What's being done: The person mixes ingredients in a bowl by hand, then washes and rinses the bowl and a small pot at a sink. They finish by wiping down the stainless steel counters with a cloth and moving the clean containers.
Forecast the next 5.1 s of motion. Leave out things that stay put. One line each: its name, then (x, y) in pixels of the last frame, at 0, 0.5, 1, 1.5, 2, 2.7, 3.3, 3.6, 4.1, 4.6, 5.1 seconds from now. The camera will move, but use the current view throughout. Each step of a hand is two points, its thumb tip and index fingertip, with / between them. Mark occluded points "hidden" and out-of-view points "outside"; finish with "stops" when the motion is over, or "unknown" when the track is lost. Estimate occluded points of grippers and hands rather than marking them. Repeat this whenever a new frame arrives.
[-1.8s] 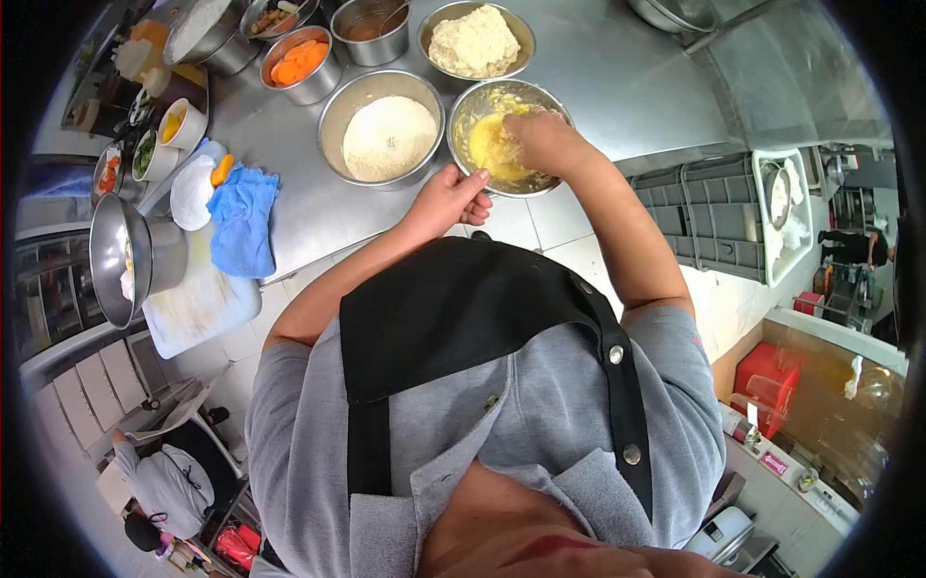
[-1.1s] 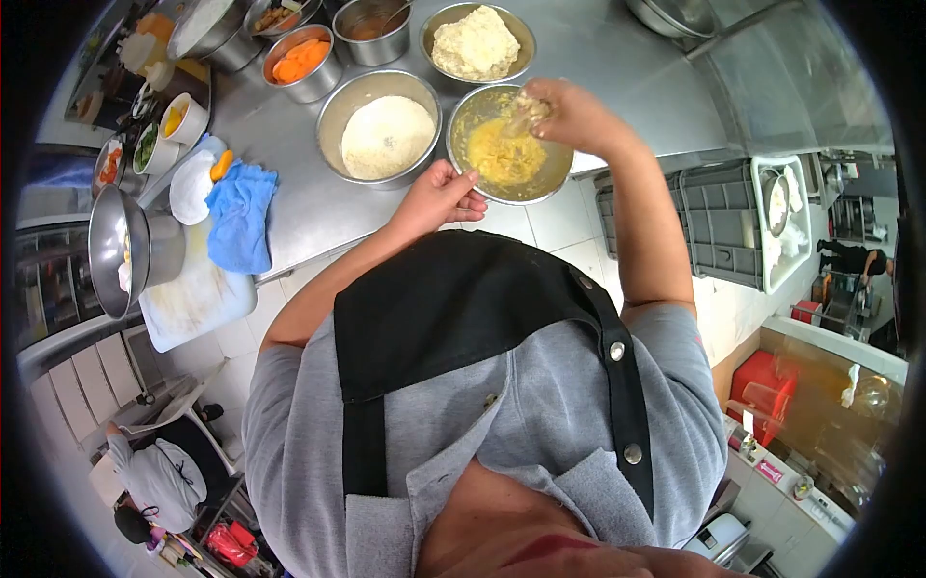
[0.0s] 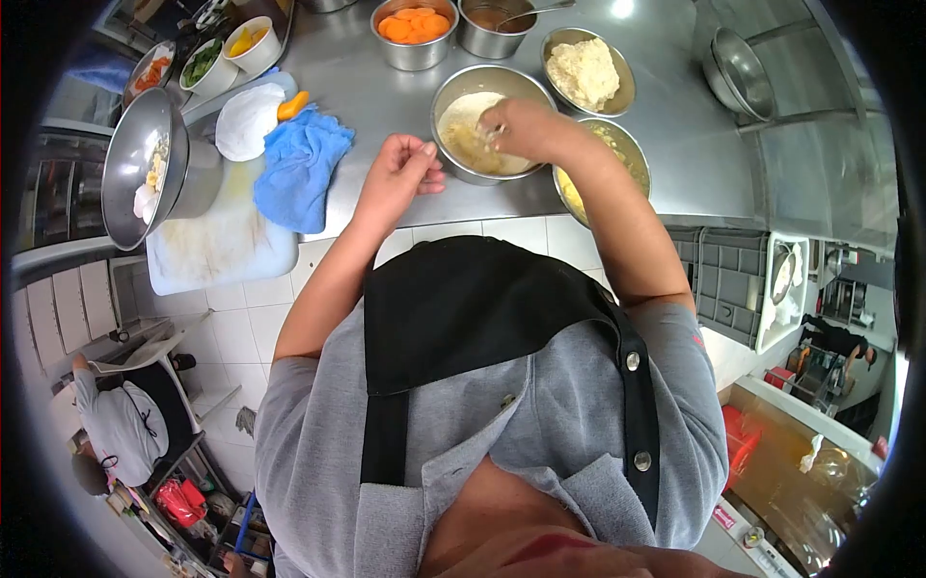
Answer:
batter-coated cutlet: (473, 142) (482, 140) (485, 140) hidden hidden (494, 101) (480, 110) (471, 119) (467, 125) (478, 112) (460, 126)
left hand: (431, 148)/(427, 150) (452, 135)/(433, 130) (455, 139)/(443, 145) (456, 138)/(444, 145) (459, 137)/(447, 143) (461, 137)/(449, 143) (461, 135)/(450, 141) (462, 136)/(450, 142) (463, 138)/(451, 142) (459, 139)/(446, 143) (451, 149)/(439, 155)
right hand: (501, 144)/(486, 127) (509, 152)/(496, 118) (485, 145)/(470, 114) (470, 154)/(461, 143) (475, 156)/(472, 129) (499, 96)/(486, 71) (493, 111)/(486, 90) (482, 142)/(482, 107) (482, 129)/(471, 111) (491, 112)/(485, 89) (483, 130)/(465, 110)

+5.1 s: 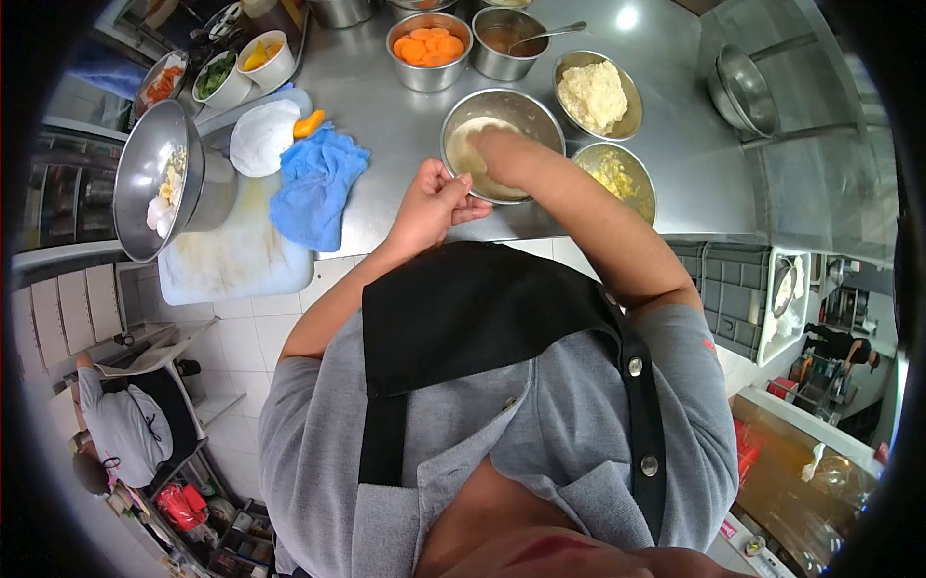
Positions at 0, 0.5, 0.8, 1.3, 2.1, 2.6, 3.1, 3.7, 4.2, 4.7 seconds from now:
batter-coated cutlet: (475, 150) (471, 153) (479, 150) (480, 145) (466, 158) (456, 159) (463, 157) (465, 151) (464, 156) (508, 126)
left hand: (468, 176)/(455, 181) (459, 183)/(448, 185) (456, 183)/(445, 186) (454, 184)/(444, 186) (455, 184)/(444, 187) (456, 189)/(445, 192) (457, 188)/(446, 192) (455, 192)/(447, 195) (457, 190)/(449, 195) (460, 182)/(455, 190)
right hand: (497, 154)/(479, 134) (479, 167)/(467, 154) (491, 155)/(480, 141) (487, 154)/(484, 128) (479, 168)/(468, 156) (480, 185)/(473, 162) (482, 159)/(461, 137) (481, 159)/(472, 148) (480, 183)/(474, 149) (524, 132)/(518, 110)

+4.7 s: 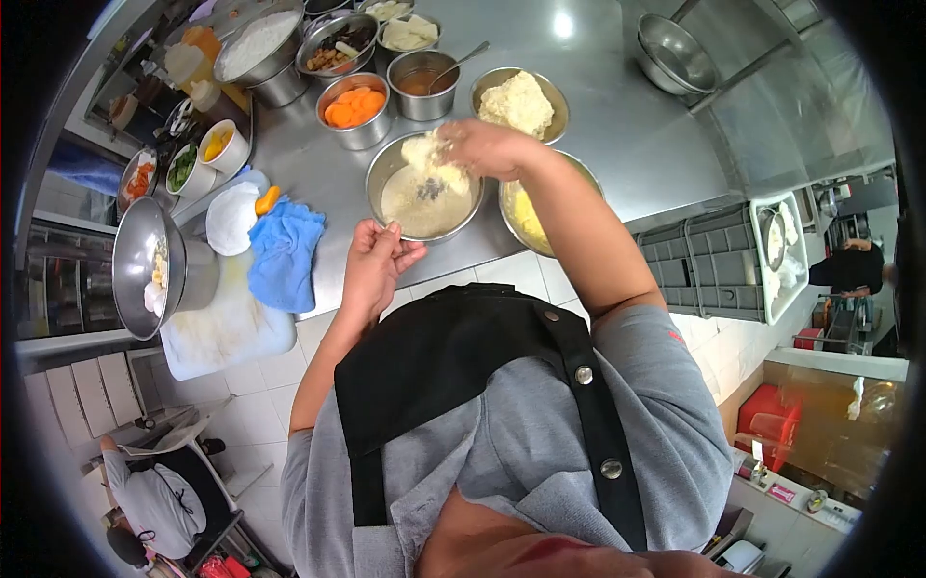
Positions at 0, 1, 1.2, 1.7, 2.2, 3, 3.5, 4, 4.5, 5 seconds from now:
shallow steel mixing bowl with yellow batter: (544, 205) (544, 205) (544, 205) (544, 205) (544, 205) (544, 205) (544, 205) (553, 203) (549, 214) (297, 265)
small straight-sided steel pot: (424, 188) (422, 186) (422, 186) (396, 194) (397, 191) (388, 192) (388, 192) (388, 192) (376, 203) (234, 421)
batter-coated cutlet: (435, 162) (521, 107) stops
left hand: (392, 224)/(391, 233) (413, 252)/(408, 252) (386, 217)/(377, 218) (350, 213)/(343, 207) (353, 212)/(345, 209) (241, 217)/(250, 229) (311, 260)/(311, 268) (419, 250)/(425, 268) (380, 250)/(397, 236) (255, 458)/(266, 440)
right hand: (437, 163)/(434, 144) (544, 71)/(548, 56) (551, 74)/(542, 69) (560, 96)/(546, 94) (595, 123)/(579, 119) (653, 185)/(641, 191) (648, 157)/(638, 164) (606, 205)/(604, 231) (589, 227)/(583, 240) (360, 282)/(352, 280)

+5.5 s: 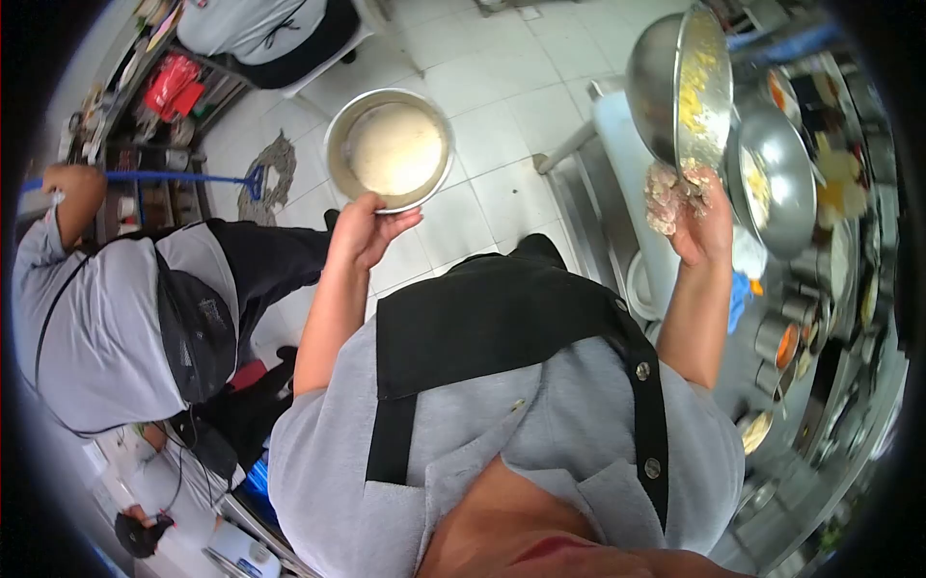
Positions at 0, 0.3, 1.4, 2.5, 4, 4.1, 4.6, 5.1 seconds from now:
shallow steel mixing bowl with yellow batter: (681, 95) (622, 19) outside outside outside outside outside outside
small straight-sided steel pot: (388, 150) (431, 68) outside outside outside outside outside outside
left hand: (385, 199)/(403, 193) (417, 107)/(427, 99) outside outside outside outside outside outside
right hand: (691, 165)/(666, 161) (637, 62)/(622, 65) outside outside outside outside outside outside

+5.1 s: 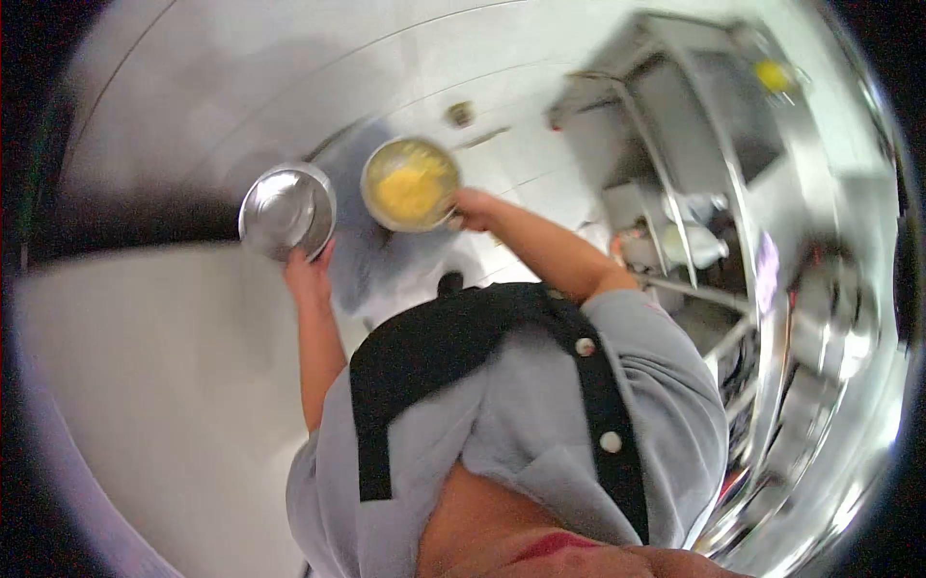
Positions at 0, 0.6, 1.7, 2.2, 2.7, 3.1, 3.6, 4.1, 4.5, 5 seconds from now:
shallow steel mixing bowl with yellow batter: (411, 184) (776, 236) (672, 128) (355, 248) (311, 267) (303, 254) (224, 266) (241, 281) (252, 279) (305, 265)
small straight-sided steel pot: (287, 212) (721, 123) (770, 211) stops
left hand: (312, 248)/(306, 232) (719, 141)/(711, 151) (617, 156)/(595, 112) (367, 270)/(320, 243) (314, 283)/(269, 260) (320, 276)/(264, 253) (251, 284)/(200, 278) (267, 296)/(218, 293) (277, 299)/(231, 294) (325, 298)/(285, 290)
right hand: (437, 200)/(429, 201) (754, 258)/(748, 252) (688, 129)/(697, 104) (355, 226)/(339, 209) (320, 240)/(299, 228) (317, 244)/(305, 231) (329, 244)/(338, 237) (325, 230)/(327, 224) (317, 223)/(315, 220) (378, 233)/(374, 227)

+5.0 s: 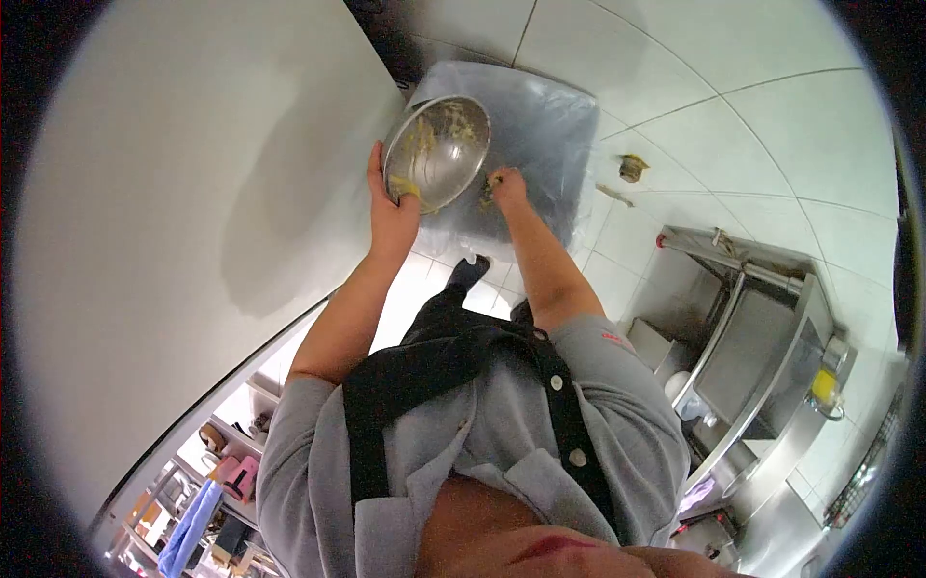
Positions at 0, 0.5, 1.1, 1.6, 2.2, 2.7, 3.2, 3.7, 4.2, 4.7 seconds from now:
shallow steel mixing bowl with yellow batter: (437, 153) (472, 151) (804, 369) (802, 384) (777, 353) stops
left hand: (408, 197)/(378, 147) (450, 177)/(451, 169) (810, 348)/(795, 345) (804, 375)/(804, 359) (770, 398)/(775, 397) (757, 462)/(758, 462) (771, 462)/(770, 458) (816, 404)/(818, 407) (810, 387)/(802, 387) (803, 379)/(797, 378)
right hand: (489, 182)/(490, 173) (608, 203)/(603, 206) (798, 442)/(797, 443) (751, 529)/(755, 523) (768, 512)/(773, 506) (773, 521)/(780, 514) (782, 498)/(786, 491) (788, 441)/(791, 434) (807, 399)/(813, 391) (800, 363)/(795, 356)

